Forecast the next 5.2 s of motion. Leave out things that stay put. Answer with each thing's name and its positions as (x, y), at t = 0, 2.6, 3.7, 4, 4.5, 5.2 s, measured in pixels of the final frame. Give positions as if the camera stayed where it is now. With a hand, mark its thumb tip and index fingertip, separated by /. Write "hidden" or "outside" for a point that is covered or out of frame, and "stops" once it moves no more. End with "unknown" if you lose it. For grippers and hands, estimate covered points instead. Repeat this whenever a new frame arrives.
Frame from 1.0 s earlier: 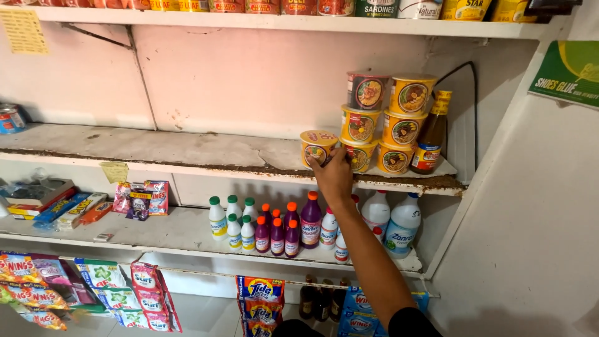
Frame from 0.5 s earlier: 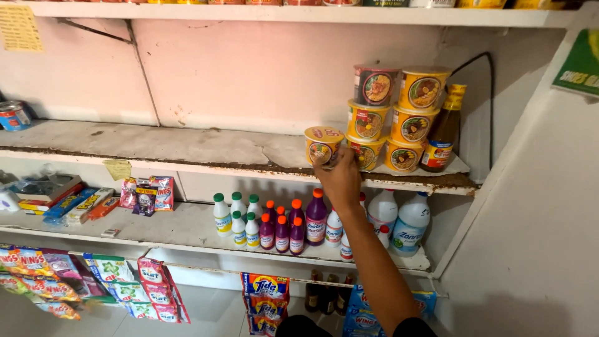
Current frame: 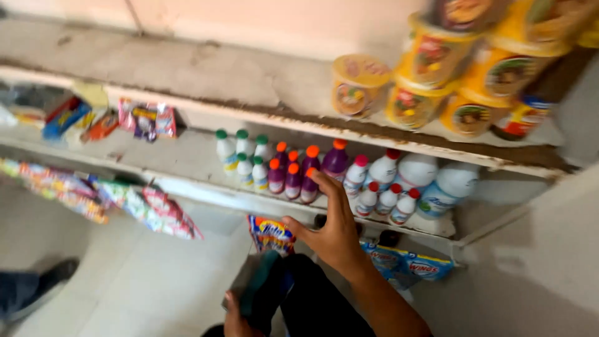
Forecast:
gray and blue wiping cloth: (253, 283) hidden hidden hidden outside outside
right hand: (289, 219)/(317, 175) outside unknown

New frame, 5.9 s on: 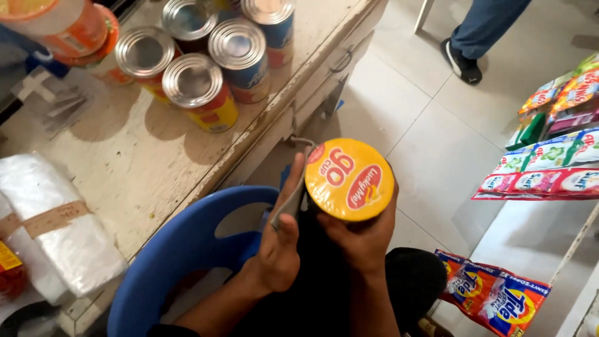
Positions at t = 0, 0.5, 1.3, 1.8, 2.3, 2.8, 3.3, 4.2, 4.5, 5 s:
yellow Lucky Me instant noodle cup: (348, 182) (432, 221) (480, 227) (457, 237) (448, 258) (462, 249) (461, 283) (458, 290) (450, 286) (456, 298)
gray and blue wiping cloth: (294, 192) (440, 226) (501, 206) (459, 216) (473, 213) (479, 207) (460, 236) (459, 267) (466, 261) (476, 270)
left hand: (291, 216)/(300, 158) (448, 257)/(437, 194) (493, 222)/(504, 193) (468, 223)/(478, 199) (488, 229)/(503, 211) (489, 222)/(502, 205) (465, 256)/(487, 244) (466, 287)/(493, 255) (460, 265)/(483, 251) (482, 284)/(498, 265)
right hand: (324, 220)/(372, 170) (395, 243)/(447, 213) (449, 239)/(511, 225) (438, 260)/(469, 242) (425, 281)/(466, 272) (413, 252)/(465, 252) (428, 308)/(468, 288) (417, 290)/(461, 295) (406, 290)/(490, 307) (420, 308)/(469, 306)

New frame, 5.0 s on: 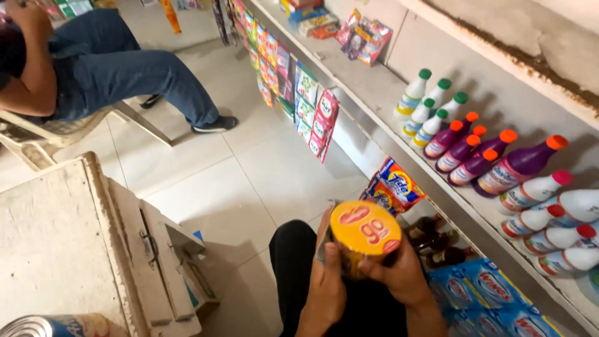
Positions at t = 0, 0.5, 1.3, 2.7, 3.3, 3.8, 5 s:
yellow Lucky Me instant noodle cup: (363, 235) (338, 244) (348, 247) (368, 242) (396, 244) (354, 247) (352, 237)
gray and blue wiping cloth: (327, 234) (285, 216) (322, 224) (326, 239) (342, 243) (310, 234) (312, 241)
left hand: (331, 243)/(332, 210) (280, 239)/(287, 203) (330, 251)/(317, 212) (340, 255)/(332, 208) (350, 253)/(348, 214) (301, 241)/(317, 222) (313, 239)/(329, 221)
right hand: (364, 270)/(372, 225) (340, 287)/(350, 224) (340, 280)/(351, 220) (375, 282)/(389, 231) (431, 274)/(411, 235) (357, 289)/(372, 226) (340, 268)/(364, 216)

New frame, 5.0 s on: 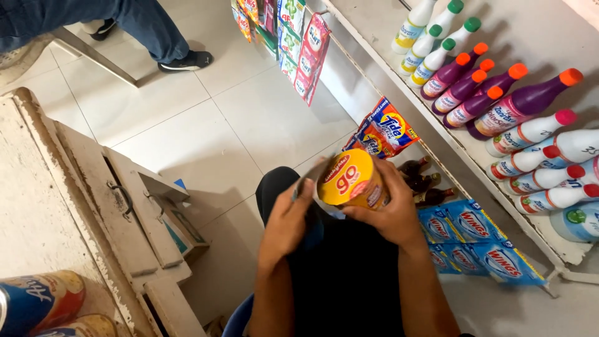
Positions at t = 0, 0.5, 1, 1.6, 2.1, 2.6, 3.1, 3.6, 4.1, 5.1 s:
yellow Lucky Me instant noodle cup: (352, 182) (361, 183) (366, 193) (363, 186) (340, 185) (364, 176) (382, 173) (373, 194) (373, 194) (382, 173)
gray and blue wiping cloth: (311, 187) (333, 179) (342, 178) (336, 177) (293, 185) (317, 181) (334, 188) (324, 187) (323, 182) (334, 187)
left hand: (313, 184)/(328, 165) (337, 193)/(343, 159) (335, 204)/(356, 174) (348, 209)/(352, 167) (278, 188)/(302, 157) (320, 199)/(319, 160) (331, 214)/(338, 161) (325, 208)/(332, 161) (318, 199)/(335, 162) (330, 203)/(339, 160)
right hand: (339, 214)/(365, 159) (337, 221)/(367, 160) (340, 216)/(361, 156) (334, 219)/(360, 157) (331, 229)/(351, 165) (346, 219)/(381, 164) (354, 214)/(395, 164) (370, 243)/(411, 150) (363, 246)/(387, 177) (360, 212)/(394, 168)

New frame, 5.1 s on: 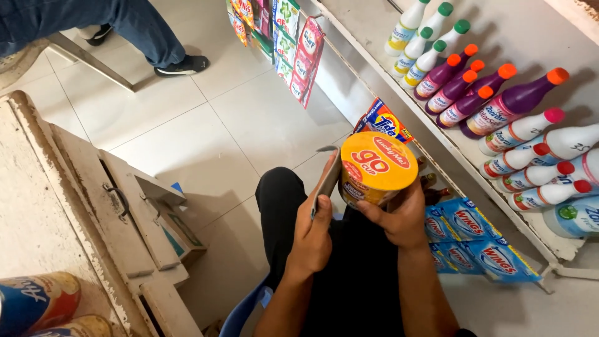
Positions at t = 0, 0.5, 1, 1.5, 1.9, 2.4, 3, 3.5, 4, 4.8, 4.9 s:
yellow Lucky Me instant noodle cup: (376, 169) (358, 184) (362, 182) (361, 180) (358, 176) (358, 176) (367, 173) (367, 172) (356, 177) (359, 172) (353, 176)
gray and blue wiping cloth: (328, 181) (312, 176) (319, 179) (319, 180) (315, 179) (309, 180) (321, 183) (319, 178) (312, 180) (317, 185) (311, 181)
left hand: (324, 196)/(333, 155) (306, 192)/(310, 154) (321, 196)/(317, 153) (323, 197)/(318, 154) (316, 193)/(317, 153) (306, 191)/(319, 154) (324, 193)/(331, 159) (323, 196)/(328, 158) (313, 192)/(316, 155) (321, 193)/(321, 156) (314, 192)/(315, 156)
right hand: (356, 208)/(388, 164) (347, 234)/(369, 177) (348, 227)/(370, 178) (347, 224)/(371, 178) (340, 218)/(368, 172) (343, 220)/(371, 172) (345, 214)/(374, 170) (349, 215)/(376, 168) (340, 220)/(369, 169) (338, 216)/(371, 166) (337, 225)/(371, 164)

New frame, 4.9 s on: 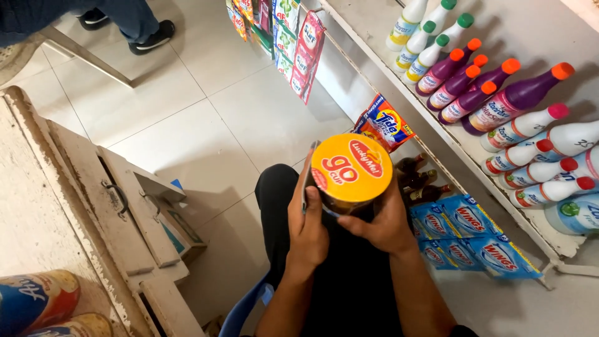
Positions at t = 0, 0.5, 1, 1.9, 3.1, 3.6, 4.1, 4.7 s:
yellow Lucky Me instant noodle cup: (351, 172) (348, 183) (349, 195) (347, 188) (357, 173) (352, 176) (364, 172) (366, 166)
gray and blue wiping cloth: (308, 178) (301, 183) (298, 170) (305, 175) (311, 179) (300, 176) (313, 179) (316, 179)
left hand: (311, 189)/(311, 152) (305, 187)/(313, 152) (293, 184)/(301, 149) (300, 190)/(305, 150) (309, 190)/(315, 152) (298, 195)/(308, 154) (314, 198)/(316, 153) (314, 197)/(318, 153)
right hand: (335, 222)/(369, 160) (340, 229)/(360, 170) (347, 242)/(358, 179) (347, 228)/(353, 181) (339, 208)/(369, 166) (334, 221)/(369, 157) (341, 218)/(377, 162) (342, 207)/(386, 149)

